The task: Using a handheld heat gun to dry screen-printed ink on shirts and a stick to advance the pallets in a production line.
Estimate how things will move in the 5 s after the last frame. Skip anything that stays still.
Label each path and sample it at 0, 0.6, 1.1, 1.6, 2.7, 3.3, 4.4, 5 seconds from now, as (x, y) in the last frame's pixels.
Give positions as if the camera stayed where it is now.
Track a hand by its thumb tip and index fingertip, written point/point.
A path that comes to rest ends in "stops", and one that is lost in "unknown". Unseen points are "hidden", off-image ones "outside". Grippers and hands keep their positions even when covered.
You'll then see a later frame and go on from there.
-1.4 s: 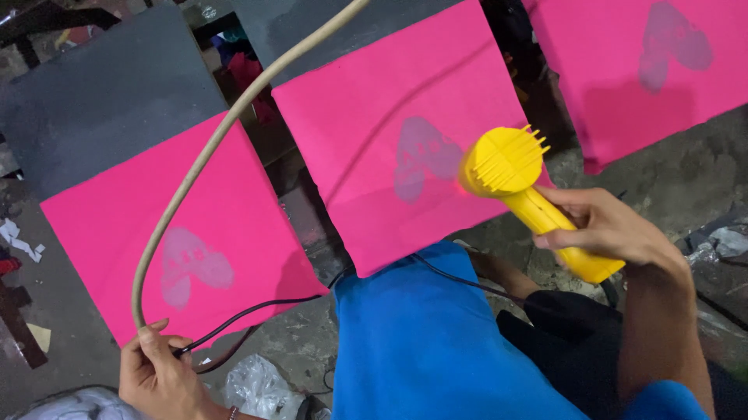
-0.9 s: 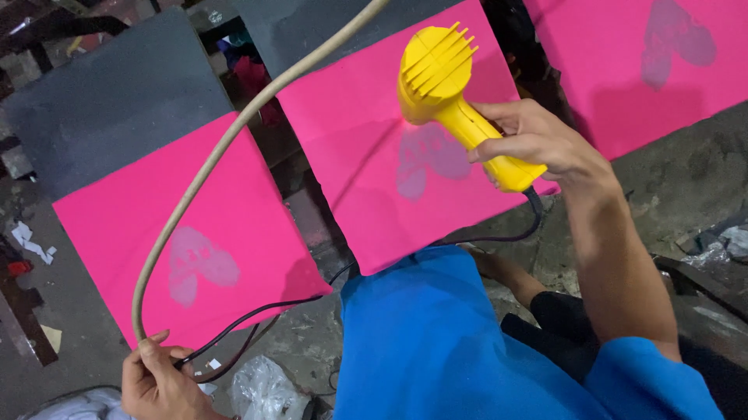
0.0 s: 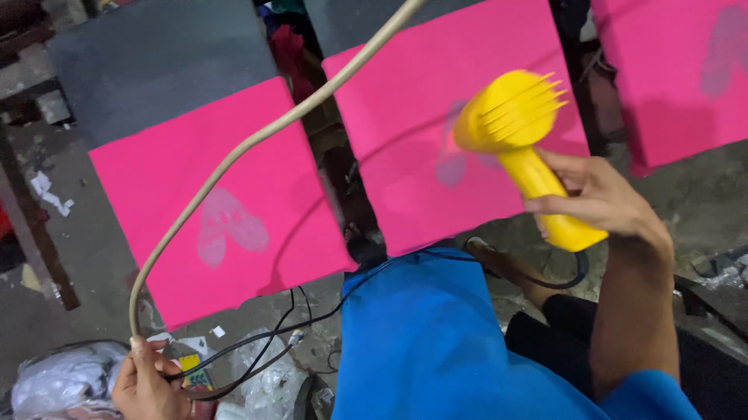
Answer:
yellow heat gun: (524, 149) (241, 276) (179, 278) (165, 297) (196, 272) (224, 259) (179, 210) (201, 211)
beige and black power cable: (240, 149) (52, 216) (12, 227) outside (63, 214) (134, 213) (205, 250) (199, 227)
left hand: (132, 340)/(164, 343) outside/(41, 403) outside outside outside outside outside outside
right hand: (529, 208)/(514, 158) (252, 332)/(246, 294) (180, 334)/(187, 302) (164, 356)/(175, 327) (201, 333)/(204, 283) (243, 308)/(231, 266) (215, 250)/(196, 228) (229, 253)/(224, 227)

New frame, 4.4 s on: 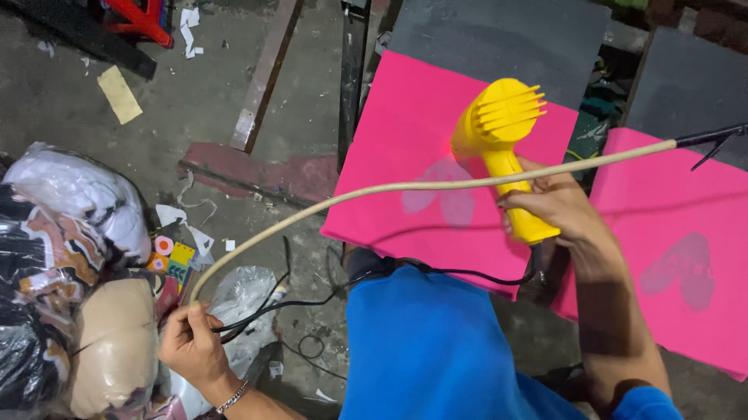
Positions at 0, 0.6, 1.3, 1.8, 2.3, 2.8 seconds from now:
yellow heat gun: (500, 152) (503, 164) (525, 165) (505, 203) (528, 237) (535, 215)
beige and black power cable: (403, 186) (418, 165) (417, 173) (422, 167) (421, 181) (422, 182)
right hand: (498, 203)/(490, 174) (504, 213)/(495, 188) (523, 214)/(517, 193) (511, 256)/(492, 209) (541, 285)/(512, 242) (543, 262)/(519, 222)

